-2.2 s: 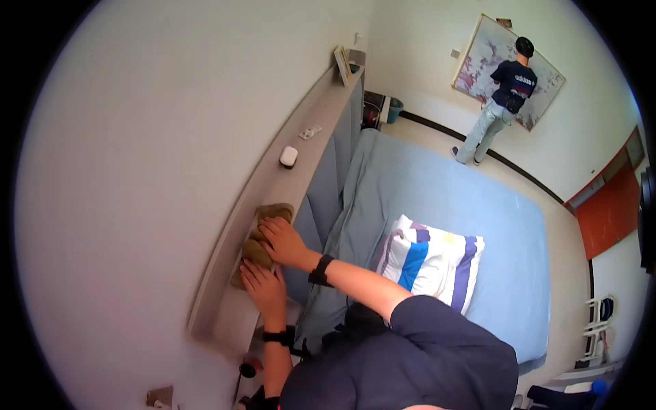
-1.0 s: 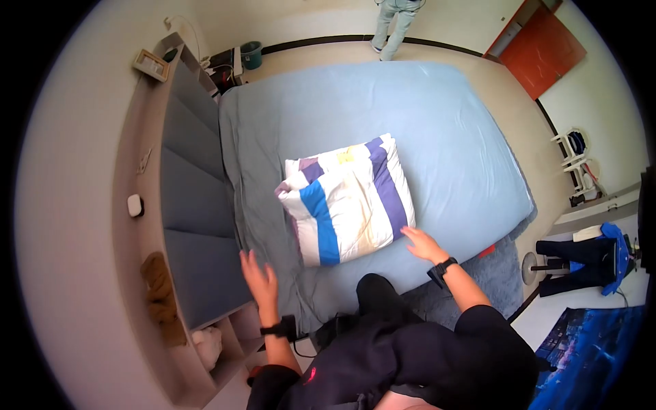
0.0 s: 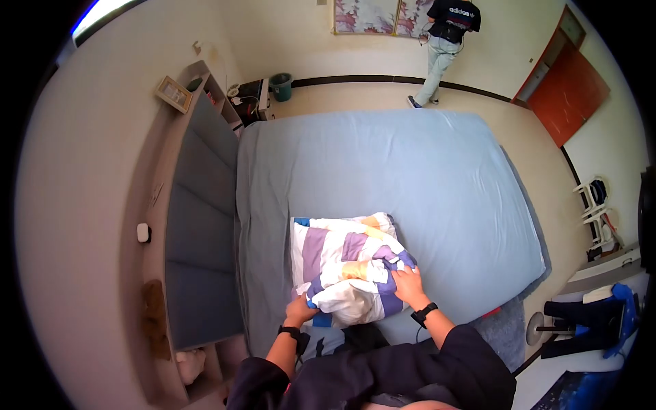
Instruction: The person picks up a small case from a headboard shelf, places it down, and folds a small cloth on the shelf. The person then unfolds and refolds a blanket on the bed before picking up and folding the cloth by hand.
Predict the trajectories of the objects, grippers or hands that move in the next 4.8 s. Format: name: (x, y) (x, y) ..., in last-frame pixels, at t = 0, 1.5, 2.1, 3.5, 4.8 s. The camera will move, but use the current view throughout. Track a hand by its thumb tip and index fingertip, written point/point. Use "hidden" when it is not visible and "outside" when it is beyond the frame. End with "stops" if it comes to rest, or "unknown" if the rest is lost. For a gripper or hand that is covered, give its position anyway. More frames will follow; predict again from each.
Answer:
striped blanket: (348, 269) (347, 299) (349, 284) (323, 176) (324, 244)
left hand: (318, 308)/(305, 293) (314, 334)/(318, 328) (328, 307)/(333, 298) (257, 190)/(250, 186) (293, 353)/(292, 351)
right hand: (398, 286)/(394, 275) (415, 355)/(411, 351) (399, 363)/(398, 358) (487, 200)/(493, 200) (321, 319)/(314, 306)

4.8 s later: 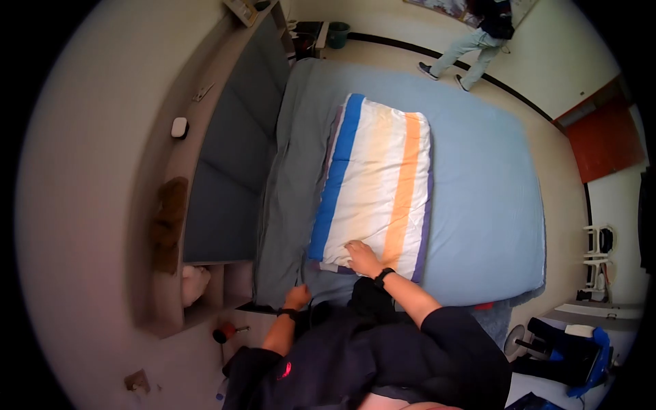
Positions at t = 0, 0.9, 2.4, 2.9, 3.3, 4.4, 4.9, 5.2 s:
striped blanket: (373, 184) (366, 188) (426, 205) (426, 202) (428, 207) (359, 203) (379, 210) (395, 209)
left hand: (308, 294)/(307, 292) (287, 300)/(283, 299) (421, 259)/(401, 250) (396, 246)/(386, 238) (366, 257)/(359, 244) (245, 267)/(260, 260) (309, 263)/(290, 255) (290, 227)/(272, 207)
right hand: (351, 261)/(347, 246) (360, 237)/(355, 232) (441, 344)/(438, 343) (452, 334)/(452, 335) (413, 233)/(403, 238) (259, 271)/(251, 241) (318, 306)/(308, 281) (344, 304)/(340, 273)

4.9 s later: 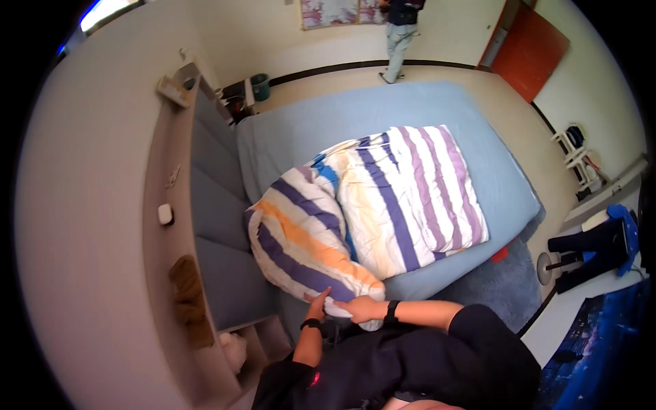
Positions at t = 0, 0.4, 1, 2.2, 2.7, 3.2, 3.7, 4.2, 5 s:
striped blanket: (364, 215) (369, 208) (389, 196) (394, 194) (386, 162) (394, 209) (360, 214) (359, 214) (401, 203)
left hand: (327, 290)/(307, 293) (297, 265)/(274, 255) (388, 162)/(382, 144) (351, 223)/(347, 221) (348, 244)/(336, 230) (347, 313)/(349, 315) (310, 311)/(310, 304) (294, 294)/(299, 288) (336, 327)/(333, 330)
right hand: (353, 319)/(334, 302) (374, 300)/(358, 276) (433, 234)/(430, 221) (420, 180)/(413, 177) (452, 203)/(443, 202) (425, 259)/(424, 260) (342, 319)/(338, 314) (332, 298)/(325, 296) (457, 304)/(455, 306)

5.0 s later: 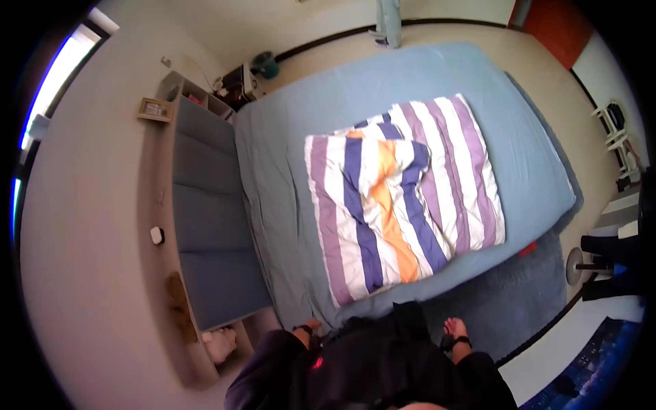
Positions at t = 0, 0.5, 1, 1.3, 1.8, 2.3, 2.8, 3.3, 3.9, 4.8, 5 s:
striped blanket: (402, 195) (401, 192) (411, 189) (410, 186) (374, 181) (344, 194) (394, 190) (408, 187) (406, 187) (401, 195) (401, 192)
left hand: (321, 324)/(319, 325) (401, 278)/(402, 270) (425, 271)/(426, 256) (392, 217)/(394, 211) (300, 228)/(307, 222) (276, 257)/(283, 249) (409, 267)/(406, 261) (356, 288)/(348, 279) (359, 271)/(352, 255) (371, 312)/(370, 306) (368, 315)/(367, 310)
right hand: (452, 317)/(449, 317) (426, 253)/(431, 259) (421, 226)/(420, 228) (436, 244)/(443, 248) (300, 242)/(295, 233) (285, 258)/(297, 252) (454, 242)/(453, 247) (470, 317)/(470, 317) (445, 240)/(451, 237) (486, 233)/(482, 238) (485, 222)/(482, 223)

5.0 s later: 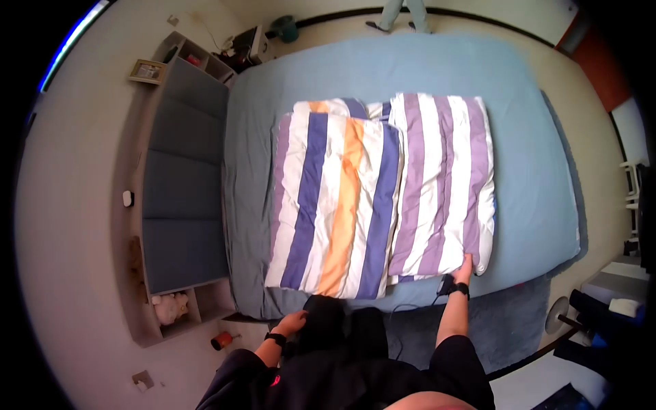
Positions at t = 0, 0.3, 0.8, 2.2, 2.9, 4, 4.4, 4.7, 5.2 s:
striped blanket: (381, 193) (348, 195) (310, 198) (289, 224) (309, 251) (194, 243) stops
left hand: (304, 317)/(307, 311) (299, 294)/(302, 289) (264, 287)/(275, 288) (237, 282)/(241, 274) (262, 308)/(269, 304) (223, 319)/(225, 316) (96, 405)/outside (97, 397)/(94, 401) (99, 334)/(92, 329)
right hand: (466, 252)/(463, 251) (379, 225)/(386, 226) (392, 300)/(393, 297) (355, 268)/(355, 269) (361, 317)/(366, 312) (305, 316)/(309, 315) (288, 301)/(292, 297) (282, 308)/(285, 303) (304, 299)/(311, 300)

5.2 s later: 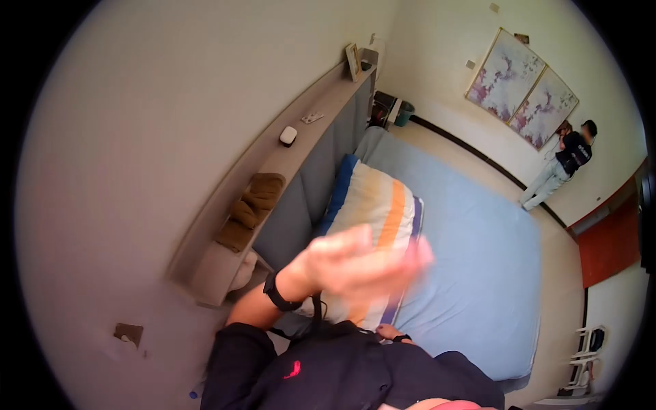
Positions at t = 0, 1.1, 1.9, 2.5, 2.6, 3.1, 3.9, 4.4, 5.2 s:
brown cloth: (250, 210) (255, 189) (245, 252) (308, 290) (314, 286) (335, 278) (371, 316) (384, 305) (366, 316)
left hand: (385, 250)/(402, 236) (282, 204)/(265, 182) (258, 260)/(259, 256) (292, 291)/(297, 277) (299, 293)/(300, 292) (345, 275)/(358, 273) (365, 294)/(364, 296) (394, 306)/(391, 300) (322, 278)/(320, 271)
right hand: (374, 330)/(374, 333) (267, 177)/(269, 159) (269, 262)/(270, 246) (315, 291)/(322, 281) (317, 293)/(327, 279) (364, 312)/(367, 304) (396, 317)/(401, 319) (382, 315)/(386, 303) (421, 299)/(418, 295)

